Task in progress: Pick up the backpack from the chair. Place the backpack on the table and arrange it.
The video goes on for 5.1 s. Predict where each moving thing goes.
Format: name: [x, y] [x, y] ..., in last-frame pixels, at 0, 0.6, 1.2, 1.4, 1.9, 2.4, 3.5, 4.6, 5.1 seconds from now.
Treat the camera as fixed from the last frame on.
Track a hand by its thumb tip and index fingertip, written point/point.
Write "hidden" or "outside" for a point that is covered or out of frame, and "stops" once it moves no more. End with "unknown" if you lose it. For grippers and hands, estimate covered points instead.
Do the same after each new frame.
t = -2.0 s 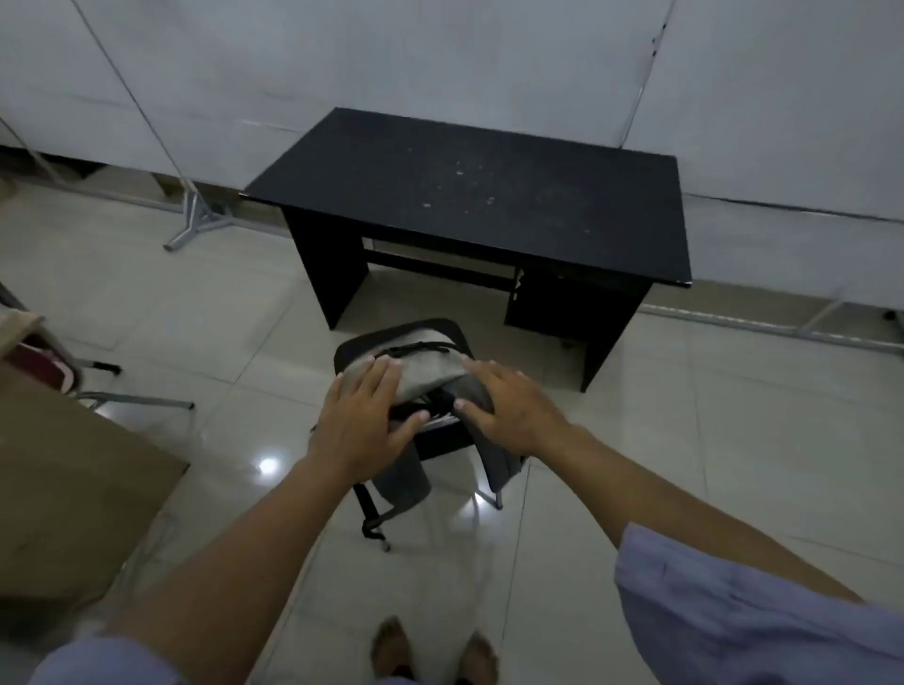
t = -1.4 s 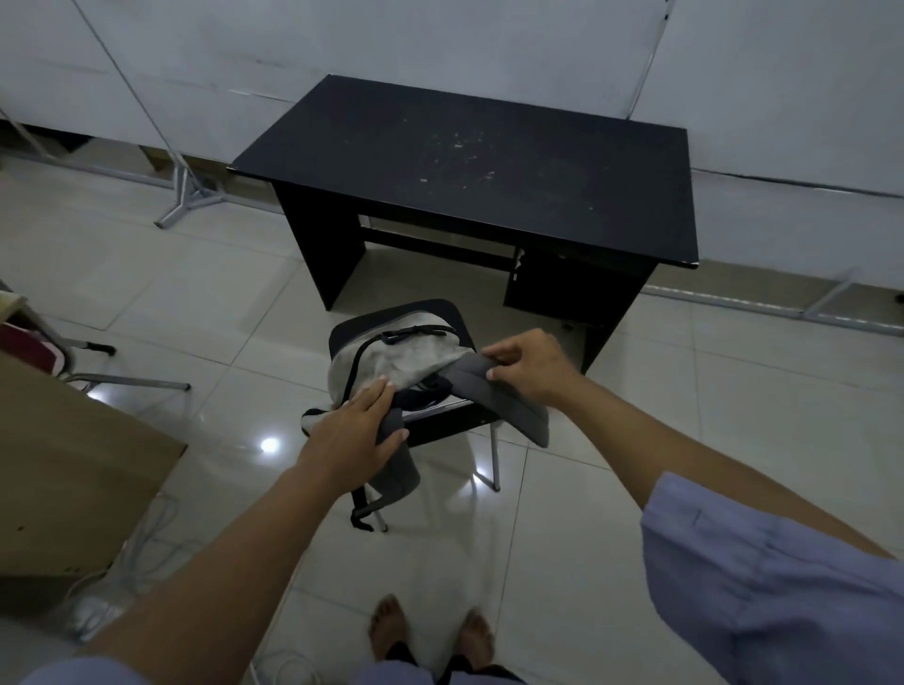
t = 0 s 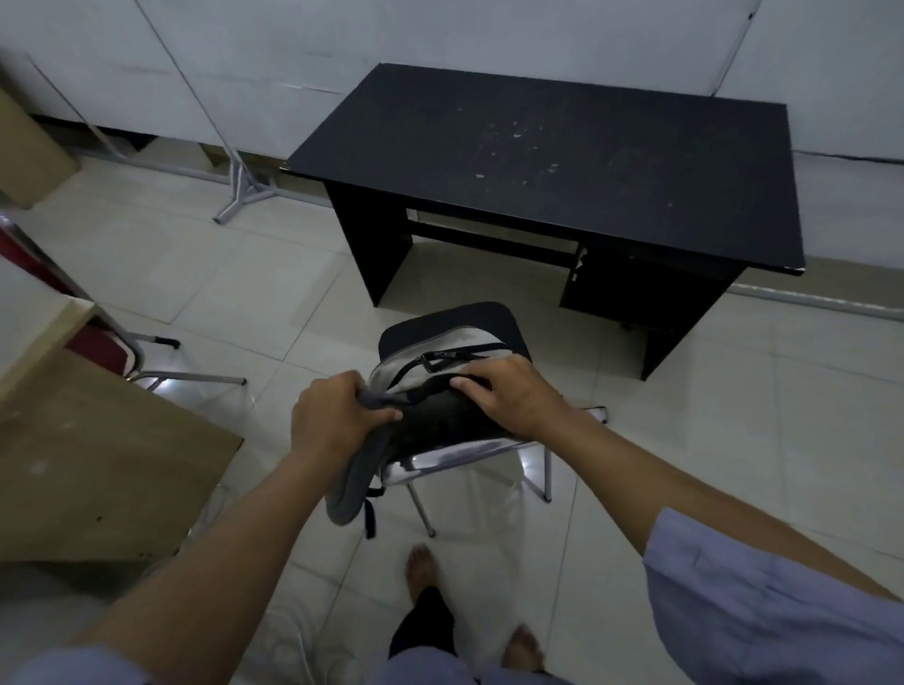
grey printed backpack: [424, 384] [407, 378] [455, 411] [457, 423] [452, 455] [447, 430] [677, 233] [777, 56] [760, 57]
left hand: [404, 410]/[364, 404] [435, 321]/[420, 343] [415, 379]/[390, 410] [417, 392]/[385, 410] [410, 427]/[388, 441] [392, 391]/[386, 397] [617, 104]/[613, 82] outside outside
right hand: [455, 378]/[453, 382] [476, 339]/[486, 360] [498, 336]/[520, 357] [484, 370]/[520, 374] [489, 417]/[505, 399] [500, 382]/[505, 362] [839, 128]/[887, 79] outside [842, 13]/outside

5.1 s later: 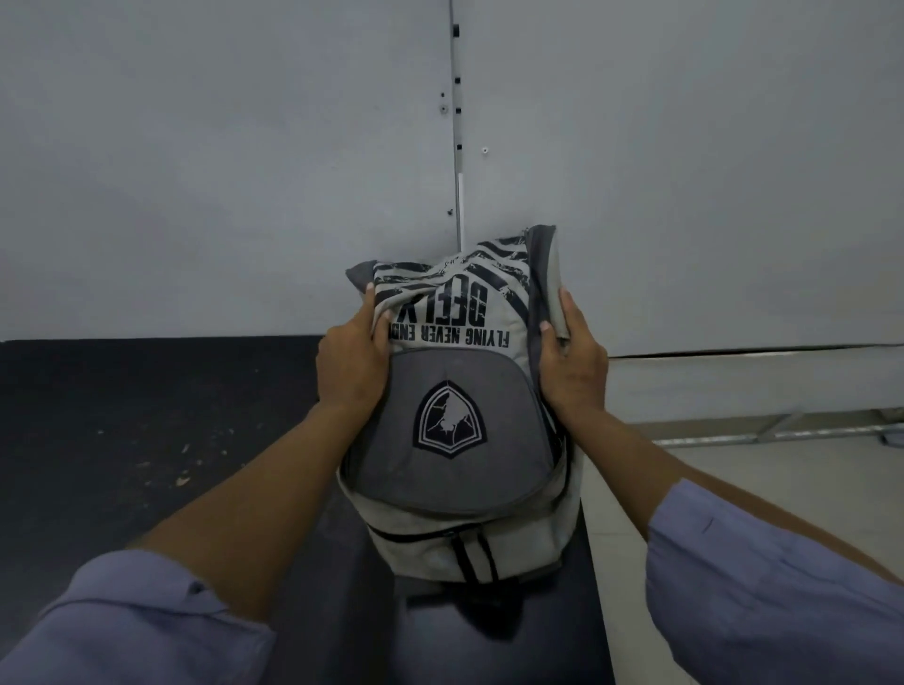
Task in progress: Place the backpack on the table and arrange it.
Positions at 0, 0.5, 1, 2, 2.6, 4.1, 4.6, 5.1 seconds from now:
grey printed backpack: [455, 410] [465, 411] [464, 415] [470, 407] [483, 391] [456, 412] [468, 415] [454, 401]
left hand: [384, 313]/[371, 283] [428, 360]/[415, 321] [432, 368]/[405, 325] [537, 342]/[506, 318] [527, 320]/[505, 305] [342, 373]/[335, 376] [365, 363]/[360, 378] [378, 342]/[378, 340]
right hand: [546, 325]/[565, 291] [537, 368]/[557, 340] [527, 381]/[551, 352] [567, 347]/[565, 362] [538, 320]/[534, 327] [363, 375]/[385, 341] [390, 394]/[396, 380] [394, 374]/[392, 354]

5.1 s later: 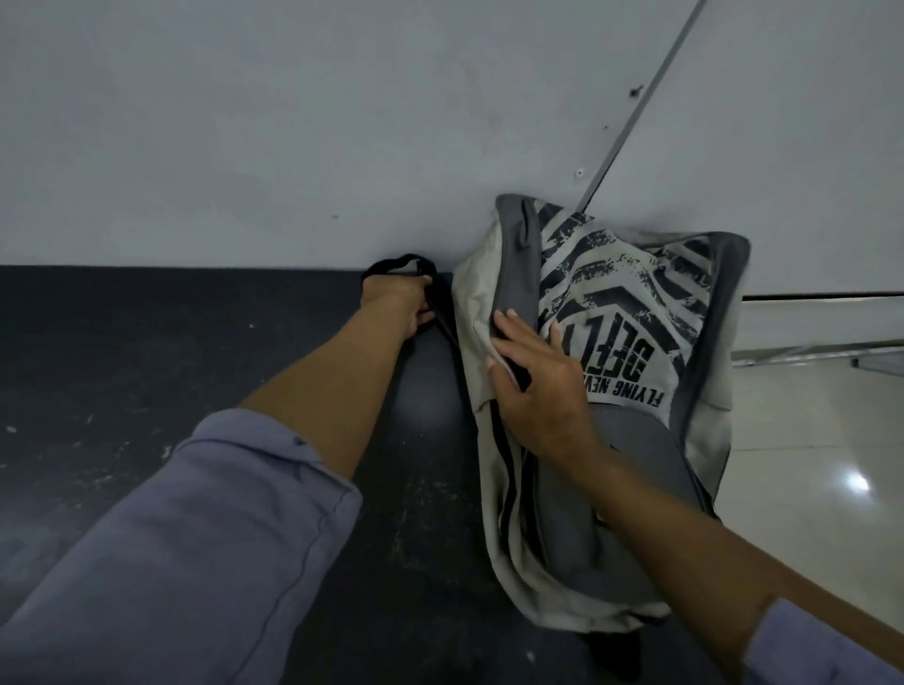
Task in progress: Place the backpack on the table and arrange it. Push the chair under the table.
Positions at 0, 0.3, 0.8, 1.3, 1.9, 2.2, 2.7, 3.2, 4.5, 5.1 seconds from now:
grey printed backpack: [600, 410] [594, 415] [589, 415] [567, 405] [585, 418] [591, 426] stops
left hand: [433, 287]/[429, 283] [424, 265]/[445, 291] [472, 339]/[449, 317] [559, 468]/[529, 430] [570, 470]/[546, 470] [577, 496]/[551, 497] outside/[602, 613] outside unknown
right hand: [496, 360]/[491, 329] [478, 379]/[472, 349] [569, 398]/[565, 369] [636, 462]/[648, 415] [700, 454]/[682, 428] [713, 483]/[698, 444] [728, 668]/[744, 589] outside outside outside

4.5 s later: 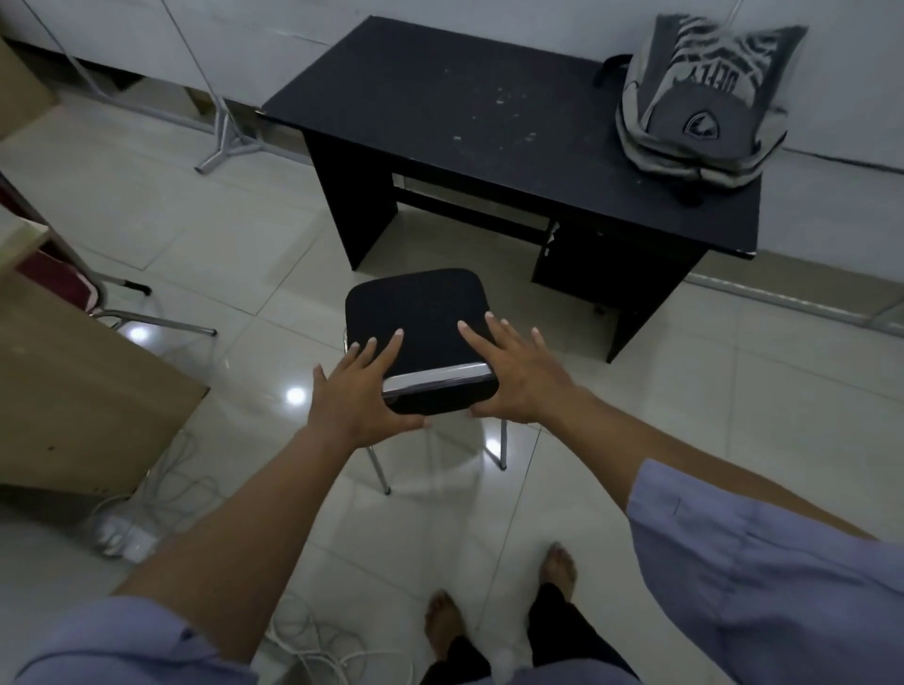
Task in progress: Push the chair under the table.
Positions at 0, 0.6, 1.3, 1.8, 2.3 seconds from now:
black chair with chrome frame: [421, 353] [422, 324] [395, 234] [423, 184] [435, 165]
left hand: [430, 419]/[394, 328] [378, 359]/[383, 347] [350, 254]/[362, 245] [381, 191]/[389, 187] [405, 149]/[412, 147]
right hand: [467, 409]/[465, 317] [465, 351]/[468, 346] [423, 265]/[429, 264] [446, 202]/[451, 200] [466, 171]/[473, 166]

